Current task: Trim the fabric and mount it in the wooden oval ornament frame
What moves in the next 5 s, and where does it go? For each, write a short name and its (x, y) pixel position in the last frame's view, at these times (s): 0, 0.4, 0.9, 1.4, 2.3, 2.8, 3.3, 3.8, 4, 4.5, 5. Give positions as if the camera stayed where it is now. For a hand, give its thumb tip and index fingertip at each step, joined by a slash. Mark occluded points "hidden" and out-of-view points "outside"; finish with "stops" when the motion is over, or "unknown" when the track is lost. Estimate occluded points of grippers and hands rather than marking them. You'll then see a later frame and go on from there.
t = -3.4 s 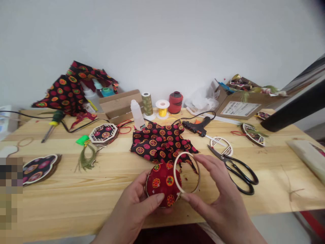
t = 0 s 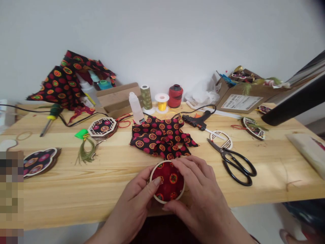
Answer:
thin wooden ring frame: (167, 182) (170, 188) (175, 206) (171, 206) (167, 177) (162, 183) (169, 197) (169, 204) (166, 200) (163, 188) outside
round red and black fabric-covered ornament: (167, 182) (170, 188) (175, 206) (172, 206) (167, 177) (162, 183) (169, 196) (169, 204) (166, 200) (163, 188) outside
left hand: (163, 175)/(168, 162) (163, 180)/(170, 166) (166, 199)/(178, 177) (168, 198)/(182, 182) (159, 169)/(166, 161) (157, 171)/(165, 167) (165, 180)/(174, 187) (167, 190)/(175, 203) (167, 182)/(172, 192) (162, 201)/(166, 176) outside/(159, 224)
right hand: (171, 197)/(171, 164) (184, 179)/(181, 160) (181, 201)/(180, 195) (179, 192)/(188, 199) (178, 168)/(185, 178) (175, 186)/(179, 183) (186, 178)/(174, 173) (172, 186)/(178, 191) (171, 180)/(180, 188) (173, 170)/(179, 177) outside/(185, 234)

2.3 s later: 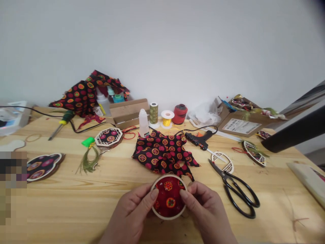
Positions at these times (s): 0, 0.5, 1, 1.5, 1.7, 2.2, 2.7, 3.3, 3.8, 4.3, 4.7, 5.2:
thin wooden ring frame: (169, 197) (164, 203) (171, 221) (170, 229) (167, 224) (166, 210) outside outside outside (114, 206) (133, 189) (152, 205)
round red and black fabric-covered ornament: (169, 197) (164, 203) (171, 220) (170, 229) (167, 224) (166, 210) outside outside outside (114, 206) (133, 189) (152, 205)
left hand: (162, 187)/(169, 180) (160, 190)/(168, 186) (167, 201)/(175, 210) (169, 212)/(175, 228) (170, 203)/(173, 215) (166, 225)/(169, 197) outside outside/(164, 243) outside/(175, 225) (107, 216)/(127, 182) (127, 195)/(141, 171) (148, 211)/(160, 180)
right hand: (181, 189)/(186, 201) (178, 208)/(181, 205) (189, 201)/(176, 194) (174, 209)/(180, 215) (174, 201)/(181, 211) (178, 191)/(182, 199) outside outside outside/(194, 240) (129, 197)/(144, 199) (146, 177)/(157, 185) (170, 199)/(177, 204)

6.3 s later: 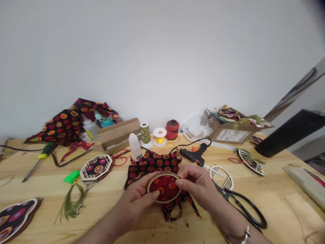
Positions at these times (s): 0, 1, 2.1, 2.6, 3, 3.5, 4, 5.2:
thin wooden ring frame: (164, 188) (165, 188) (165, 190) (169, 197) (169, 197) (171, 196) (172, 194) (173, 192)
round red and black fabric-covered ornament: (164, 188) (165, 188) (165, 190) (169, 197) (169, 197) (171, 196) (172, 194) (173, 192)
left hand: (162, 191)/(167, 176) (163, 190)/(167, 175) (164, 189)/(169, 177) (167, 197)/(175, 182) (167, 197)/(175, 181) (169, 201)/(174, 182) (170, 204)/(174, 180) (165, 194)/(172, 185)
right hand: (175, 182)/(181, 186) (175, 182)/(182, 188) (182, 182)/(178, 184) (174, 187)/(174, 188) (173, 185)/(174, 189) (174, 180)/(176, 185) (176, 177)/(178, 183) (179, 174)/(182, 181)

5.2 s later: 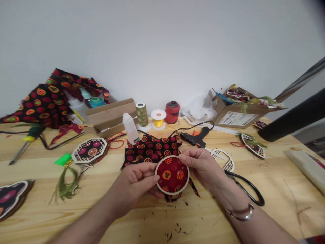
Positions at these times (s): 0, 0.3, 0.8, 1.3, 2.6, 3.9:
thin wooden ring frame: (172, 175) (172, 175) (172, 177) (176, 188) (174, 189) (154, 223)
round red and black fabric-covered ornament: (172, 175) (172, 175) (172, 177) (176, 188) (174, 189) (154, 223)
large black scissors: (244, 186) (244, 186) (244, 186) (244, 186) (244, 186) (265, 189)
left hand: (164, 177)/(171, 168) (165, 177)/(172, 167) (166, 178)/(173, 172) (171, 187)/(179, 183) (168, 186)/(173, 174) (146, 222)/(151, 202)
right hand: (179, 157)/(182, 164) (179, 157)/(183, 165) (180, 150)/(178, 161) (172, 167)/(179, 176) (180, 147)/(176, 161) (275, 195)/(268, 185)

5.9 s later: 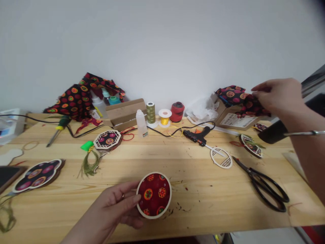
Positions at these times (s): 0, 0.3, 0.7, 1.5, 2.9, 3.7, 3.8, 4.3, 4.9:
thin wooden ring frame: (154, 195) (156, 196) (159, 197) (159, 196) hidden hidden hidden hidden (169, 171)
round red and black fabric-covered ornament: (154, 195) (156, 196) (159, 197) (160, 196) (165, 188) (166, 188) (166, 188) (166, 188) (169, 171)
left hand: (146, 194)/(152, 181) (148, 195)/(153, 182) (152, 194)/(158, 181) (158, 204)/(163, 191) (159, 188)/(162, 182) (162, 188)/(164, 186) (161, 188)/(164, 184) (160, 188)/(162, 183) (152, 173)/(163, 180)

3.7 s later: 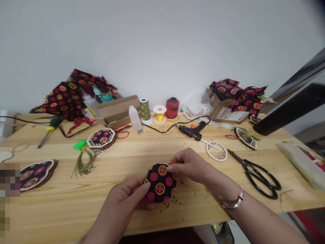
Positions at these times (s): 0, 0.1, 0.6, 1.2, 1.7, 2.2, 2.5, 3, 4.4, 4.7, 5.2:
thin wooden ring frame: hidden hidden hidden (162, 166) (160, 176) (159, 178) (158, 174) (166, 149) (165, 150) (165, 150) (164, 153)
round red and black fabric-covered ornament: (160, 183) (160, 183) (161, 182) (162, 166) (160, 176) (159, 178) (158, 174) (166, 149) (165, 150) (165, 150) (164, 153)
left hand: (156, 183)/(159, 180) (155, 182)/(158, 179) (154, 183)/(157, 178) (145, 168)/(157, 175) (152, 175)/(158, 172) (153, 178)/(157, 170) (154, 172)/(158, 164) (163, 149)/(166, 144) (161, 149)/(164, 145) (161, 149)/(165, 145) (159, 150)/(163, 144)
right hand: (166, 169)/(167, 173) (167, 169)/(168, 173) (166, 169)/(169, 173) (178, 183)/(167, 176) (175, 207)/(164, 194) (172, 202)/(163, 190) (170, 180)/(168, 167) (174, 135)/(166, 141) (173, 144)/(173, 149) (173, 144)/(174, 150) (172, 146)/(174, 151)

